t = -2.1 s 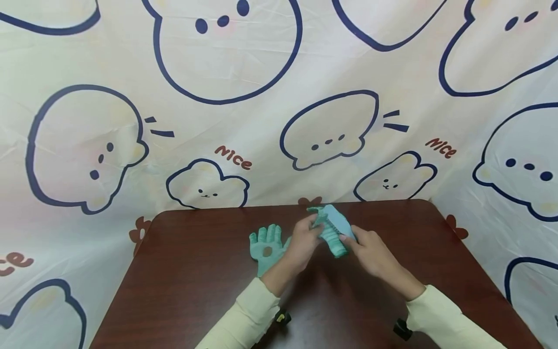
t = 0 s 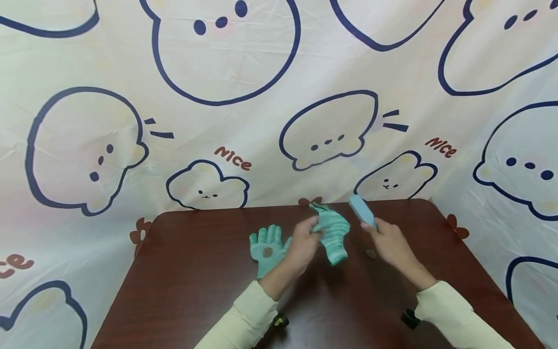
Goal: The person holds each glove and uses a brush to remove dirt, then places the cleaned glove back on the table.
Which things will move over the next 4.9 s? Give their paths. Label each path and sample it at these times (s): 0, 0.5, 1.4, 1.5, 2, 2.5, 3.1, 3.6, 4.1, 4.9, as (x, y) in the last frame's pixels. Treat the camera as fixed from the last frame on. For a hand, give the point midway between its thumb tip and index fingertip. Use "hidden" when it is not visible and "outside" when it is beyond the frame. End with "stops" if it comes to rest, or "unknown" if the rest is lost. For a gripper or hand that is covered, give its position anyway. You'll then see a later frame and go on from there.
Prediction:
light blue scrub brush: (366, 216) (345, 229) (367, 214) (366, 215) (344, 227) (360, 220) (343, 226) (349, 222) (364, 220) (345, 225)
right hand: (357, 226) (339, 241) (360, 223) (358, 223) (339, 239) (356, 232) (336, 237) (343, 233) (356, 229) (340, 237)

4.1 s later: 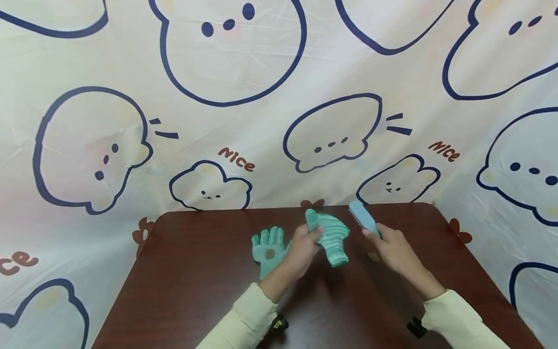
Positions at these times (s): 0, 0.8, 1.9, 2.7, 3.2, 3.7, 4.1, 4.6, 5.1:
light blue scrub brush: (367, 223) (348, 227) (344, 229) (344, 230) (347, 226) (362, 218) (341, 233) (350, 223) (361, 222)
right hand: (359, 231) (343, 239) (337, 240) (340, 240) (340, 238) (354, 229) (335, 243) (342, 236) (352, 231)

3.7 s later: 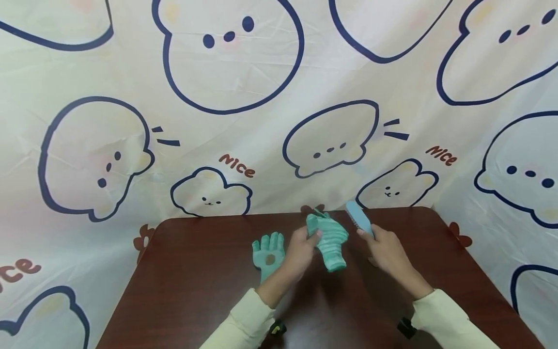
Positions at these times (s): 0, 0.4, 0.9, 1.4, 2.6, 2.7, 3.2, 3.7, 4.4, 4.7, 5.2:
mint green knit glove: (329, 238) (325, 244) (334, 238) (328, 238) (330, 241) (331, 243) (337, 240) (340, 244) (335, 241) (327, 236) (318, 236)
light blue scrub brush: (362, 222) (341, 236) (349, 227) (361, 226) (347, 224) (347, 222) (352, 216) (349, 217) (351, 213) (358, 219) (363, 219)
left hand: (319, 228) (321, 225) (323, 225) (317, 227) (325, 225) (329, 227) (332, 230) (329, 230) (330, 232) (321, 227) (307, 228)
right hand: (353, 233) (335, 247) (342, 240) (352, 235) (335, 236) (335, 235) (341, 230) (337, 234) (341, 230) (349, 234) (356, 233)

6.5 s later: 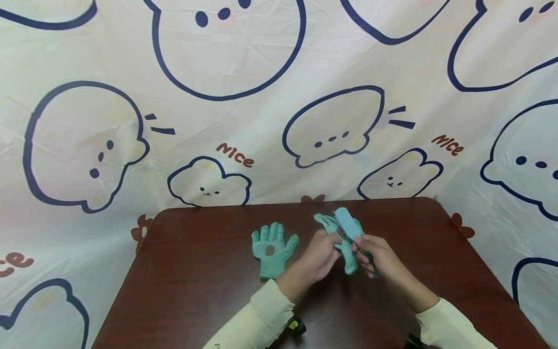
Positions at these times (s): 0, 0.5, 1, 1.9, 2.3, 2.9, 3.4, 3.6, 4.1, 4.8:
mint green knit glove: (341, 240) (340, 231) (333, 219) (319, 206) (313, 201) (325, 207) (339, 208) (340, 212) (339, 213) (346, 219)
light blue scrub brush: (351, 229) (351, 226) (347, 215) (356, 199) (354, 198) (344, 205) (359, 206) (371, 200) (365, 211) (361, 216)
left hand: (338, 234) (329, 224) (320, 211) (303, 198) (298, 191) (315, 199) (320, 202) (326, 204) (329, 207) (340, 209)
right hand: (347, 246) (350, 241) (347, 230) (352, 215) (352, 213) (342, 222) (357, 222) (364, 220) (363, 228) (360, 234)

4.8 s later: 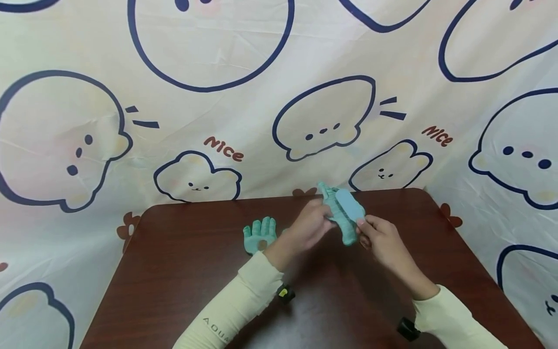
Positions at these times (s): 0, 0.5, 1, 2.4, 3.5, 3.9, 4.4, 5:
mint green knit glove: (337, 213) (345, 213) (350, 216) (336, 210) (334, 211) (329, 207) (330, 213) (331, 207)
light blue scrub brush: (353, 209) (362, 209) (369, 211) (351, 206) (347, 204) (364, 199) (341, 206) (358, 199)
left hand: (332, 203) (328, 206) (332, 212) (319, 204) (324, 200) (317, 199) stops
right hand: (352, 228) (362, 225) (369, 226) (350, 221) (348, 220) (360, 215) (342, 222) (357, 216)

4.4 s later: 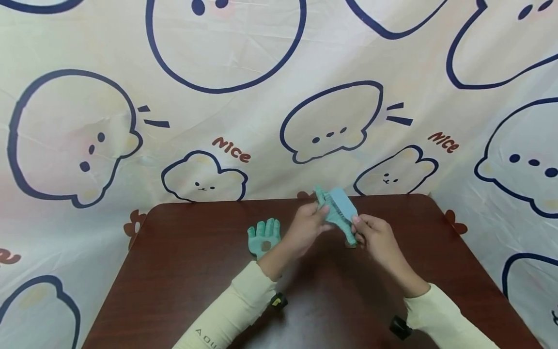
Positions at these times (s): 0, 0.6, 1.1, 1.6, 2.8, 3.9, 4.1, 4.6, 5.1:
light blue scrub brush: (347, 208) (365, 202) (351, 207) (368, 201) (363, 201) (364, 199) (345, 210) (356, 203) (361, 204)
right hand: (348, 224) (362, 219) (352, 223) (364, 218) (360, 218) (359, 215) (347, 224) (356, 218) (360, 219)

